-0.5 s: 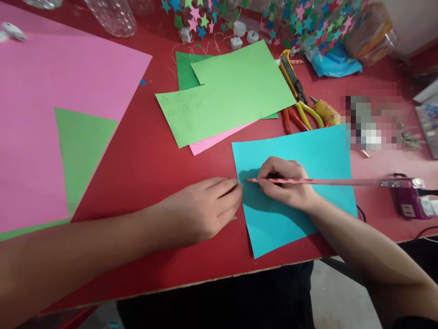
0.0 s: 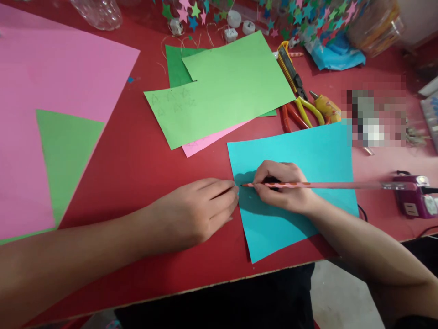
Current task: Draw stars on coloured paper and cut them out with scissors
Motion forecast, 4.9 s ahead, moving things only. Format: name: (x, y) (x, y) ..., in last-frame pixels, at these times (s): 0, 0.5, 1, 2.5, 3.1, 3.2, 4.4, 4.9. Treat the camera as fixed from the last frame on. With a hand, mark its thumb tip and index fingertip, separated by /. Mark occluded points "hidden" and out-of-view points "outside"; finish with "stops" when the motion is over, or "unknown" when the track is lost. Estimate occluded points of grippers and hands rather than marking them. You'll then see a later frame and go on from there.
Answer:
pink pencil: (328, 186) (330, 186) (335, 186) (321, 192) (337, 188) (338, 188) (331, 197) (312, 159)
right hand: (257, 184)/(260, 191) (258, 177)/(262, 182) (263, 181)/(267, 186) (252, 183)/(254, 188) (262, 180)/(266, 186) (263, 180)/(268, 185) (257, 189)/(260, 196) (255, 153)/(262, 162)

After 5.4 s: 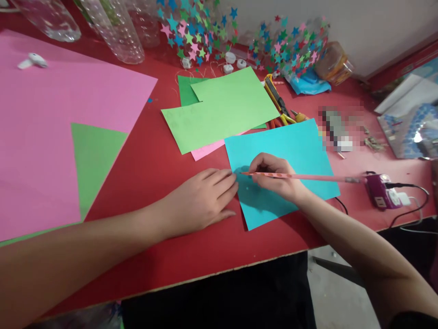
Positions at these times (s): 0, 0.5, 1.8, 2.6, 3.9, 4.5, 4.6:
pink pencil: (303, 177) (307, 178) (306, 177) (308, 175) (313, 179) (312, 184) (310, 186)
right hand: (253, 176)/(253, 174) (254, 180)/(254, 181) (253, 175)/(254, 180) (254, 181)/(257, 185) (256, 177)/(260, 180) (255, 181)/(258, 186) (254, 182)/(256, 189)

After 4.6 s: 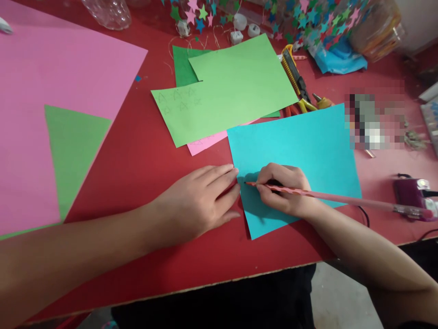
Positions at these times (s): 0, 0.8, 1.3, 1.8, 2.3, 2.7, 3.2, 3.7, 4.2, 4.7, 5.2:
pink pencil: (337, 197) (341, 180) (333, 198) (331, 199) (334, 202) (339, 204) (341, 204) (336, 204) (324, 209) (336, 209) (339, 207)
right hand: (262, 185)/(263, 193) (266, 176)/(269, 180) (260, 191)/(261, 198) (260, 195)/(262, 202) (262, 186)/(263, 193) (266, 191)/(269, 199) (268, 196)/(272, 204) (263, 194)/(265, 202) (255, 194)/(254, 198) (263, 189)/(265, 198) (269, 189)/(271, 197)

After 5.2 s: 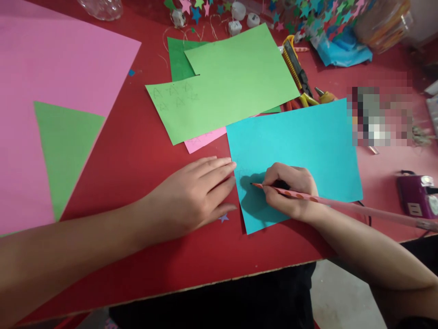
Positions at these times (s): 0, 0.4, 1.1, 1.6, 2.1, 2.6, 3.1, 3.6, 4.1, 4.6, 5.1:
pink pencil: (342, 206) (338, 212) (344, 180) (340, 190) (316, 185) (328, 183) (321, 183) (301, 176) (304, 173) (325, 169) (333, 157)
turquoise paper sheet: (295, 164) (295, 164) (295, 164) (295, 164) (295, 164) (295, 164) (295, 164) (295, 164) (295, 164) (295, 164) (307, 160)
left hand: (235, 206)/(237, 179) (235, 206)/(236, 180) (234, 205)/(238, 180) (236, 193)/(240, 176) (229, 181)/(239, 175) (236, 192)/(245, 175) (230, 182)/(241, 159) (226, 173)/(229, 157) (226, 177)/(229, 160) (231, 188)/(238, 172) (246, 171)/(250, 156)
right hand: (269, 188)/(271, 196) (263, 194)/(265, 201) (272, 170)/(271, 180) (269, 165)/(270, 174) (271, 157)/(271, 162) (282, 155)/(278, 160) (277, 159)/(272, 161) (265, 160)/(262, 163) (266, 153)/(266, 158) (278, 152)/(280, 157) (283, 146)/(286, 150)

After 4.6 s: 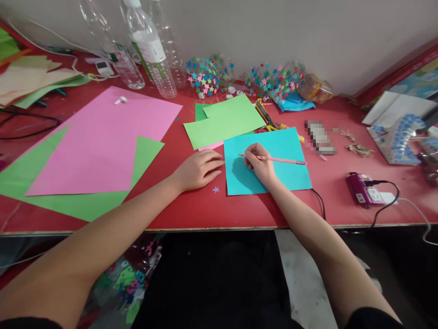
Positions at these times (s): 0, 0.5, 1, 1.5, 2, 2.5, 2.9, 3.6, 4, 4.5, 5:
pink pencil: (272, 160) (277, 154) (276, 160) (274, 165) (273, 171) (270, 170) (272, 171) (274, 172) (276, 171) (276, 170) (270, 174)
left hand: (220, 170)/(225, 163) (230, 162)/(233, 156) (233, 174)/(235, 158) (232, 176)/(235, 156) (231, 177)/(235, 156) (230, 174)/(235, 156) stops
right hand: (246, 152)/(248, 154) (250, 150)/(252, 152) (246, 153)/(249, 152) (241, 167)/(244, 170) (241, 172)/(243, 174) (241, 173)/(242, 176) (240, 173)/(242, 176) (242, 170)/(244, 173) (244, 174)/(246, 175) (244, 175)/(246, 176) (238, 173)/(242, 175)

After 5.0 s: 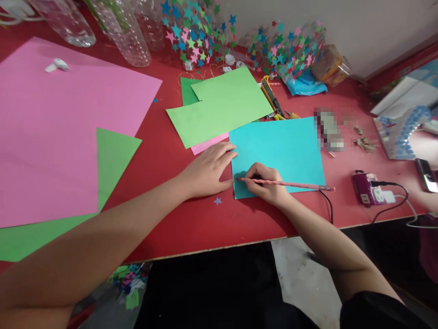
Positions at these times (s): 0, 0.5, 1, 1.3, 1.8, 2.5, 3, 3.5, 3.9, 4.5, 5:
pink pencil: (286, 184) (289, 187) (293, 186) (294, 187) (288, 192) (290, 186) (289, 185) (303, 172) (296, 189) (288, 189) (290, 190)
right hand: (246, 180)/(250, 184) (249, 181)/(252, 183) (254, 180)/(256, 183) (254, 181)/(256, 184) (248, 185)/(251, 189) (249, 183)/(251, 187) (248, 183)/(250, 187) (258, 167)/(261, 168) (252, 187)/(254, 188) (247, 189)/(252, 192) (249, 181)/(254, 185)

